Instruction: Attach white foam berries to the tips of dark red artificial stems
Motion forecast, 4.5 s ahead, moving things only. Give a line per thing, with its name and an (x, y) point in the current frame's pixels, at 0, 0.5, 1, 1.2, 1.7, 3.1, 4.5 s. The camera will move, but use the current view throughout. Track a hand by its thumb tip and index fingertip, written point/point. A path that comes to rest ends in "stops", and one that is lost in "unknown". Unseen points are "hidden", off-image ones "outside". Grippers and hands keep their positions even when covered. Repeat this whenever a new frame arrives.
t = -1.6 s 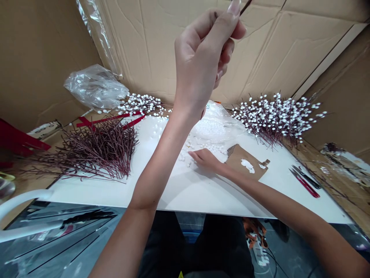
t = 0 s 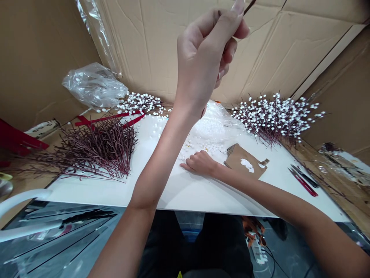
dark red branched stem: (246, 9) (247, 8) outside outside outside (248, 32) (252, 56)
white foam berry: hidden hidden hidden hidden hidden (262, 35) (250, 72)
left hand: (239, 5)/(243, 40) (237, 8)/(242, 39) (238, 10)/(245, 42) (240, 6)/(247, 38) (242, 9)/(242, 47) (251, 50)/(241, 75) (256, 66)/(246, 87)
right hand: (181, 164)/(192, 167) (186, 161)/(195, 166) (184, 164)/(191, 167) (184, 164)/(191, 170) (197, 133)/(205, 142) (219, 91)/(226, 91) (229, 91)/(241, 92)

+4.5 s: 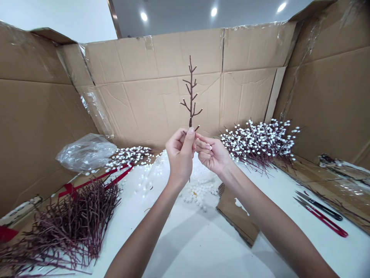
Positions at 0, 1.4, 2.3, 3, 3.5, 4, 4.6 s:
white foam berry: (206, 122) (205, 127) (31, 42) hidden hidden hidden hidden
white foam berry: hidden (213, 126) (208, 130) (207, 132) (206, 133) stops
left hand: (196, 126)/(198, 140) (208, 132)/(203, 153) (210, 132)/(203, 155) stops
right hand: (197, 138)/(204, 139) (218, 120)/(220, 132) (212, 122)/(219, 136) (210, 124)/(216, 137) (211, 124)/(214, 139) (209, 125)/(216, 141) (206, 126)/(214, 141)

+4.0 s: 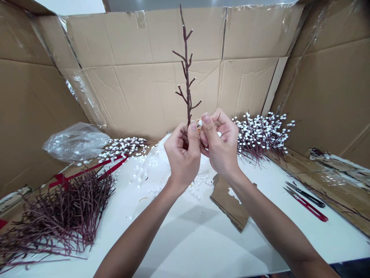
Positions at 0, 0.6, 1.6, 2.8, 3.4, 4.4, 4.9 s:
dark red branched stem: (188, 104) (190, 104) (188, 108) (170, 103) (167, 96) (149, 95) (155, 91)
white foam berry: (200, 123) (199, 123) (199, 117) (181, 110) (176, 102) hidden hidden
left hand: (203, 122)/(199, 147) (203, 123)/(197, 148) (203, 122)/(196, 138) (192, 123)/(167, 111) (149, 90)/(161, 103) (163, 98)/(166, 121) (170, 100)/(169, 126)
right hand: (204, 113)/(212, 131) (202, 114)/(210, 131) (214, 102)/(214, 122) (186, 151)/(188, 157) (182, 155)/(187, 164) (185, 164)/(187, 168) (192, 129)/(193, 138)

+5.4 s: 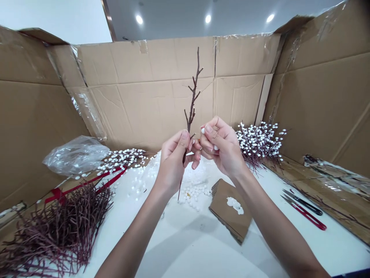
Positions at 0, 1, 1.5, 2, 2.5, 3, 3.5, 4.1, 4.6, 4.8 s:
dark red branched stem: (189, 125) (192, 125) (191, 125) (191, 125) (168, 117) (151, 113) (146, 117) (140, 118) (171, 123) (176, 125)
white foam berry: hidden hidden hidden hidden (179, 133) (166, 128) (158, 135) (154, 142) (168, 143) (174, 145)
white foam berry: (203, 130) (197, 135) (195, 137) (194, 137) (175, 125) (156, 120) hidden hidden hidden hidden
left hand: (189, 130)/(190, 151) (195, 134)/(193, 155) (197, 133)/(195, 155) (196, 131)/(194, 154) (171, 121)/(174, 141) (152, 119)/(160, 133) (148, 115)/(157, 124) (152, 120)/(154, 138) (182, 129)/(182, 139) (188, 130)/(186, 139)
right hand: (204, 125)/(209, 133) (199, 129)/(205, 139) (196, 131)/(205, 141) (195, 132)/(202, 141) (191, 137)/(197, 141) (165, 186)/(174, 191) (173, 174)/(182, 178) (166, 181)/(178, 177) (201, 121)/(192, 133) (205, 121)/(206, 134)

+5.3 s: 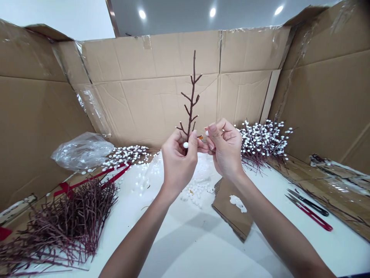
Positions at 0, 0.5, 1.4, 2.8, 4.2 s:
white foam berry: (207, 133) (204, 133) (203, 136) (198, 134) (197, 135)
left hand: (201, 131)/(197, 143) (199, 132)/(195, 146) (201, 131)/(198, 148) (194, 130)/(191, 147) (193, 130)/(194, 147)
right hand: (209, 123)/(214, 139) (206, 124)/(211, 134) (204, 125)/(215, 139) (200, 133)/(204, 138) (197, 135)/(204, 141)

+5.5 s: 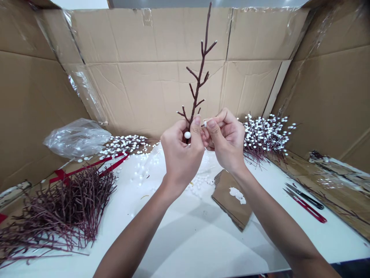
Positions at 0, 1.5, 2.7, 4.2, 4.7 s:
right hand: (206, 119)/(215, 131) (208, 119)/(217, 129) (203, 121)/(212, 133) (211, 117)/(206, 122) (205, 122)/(211, 132)

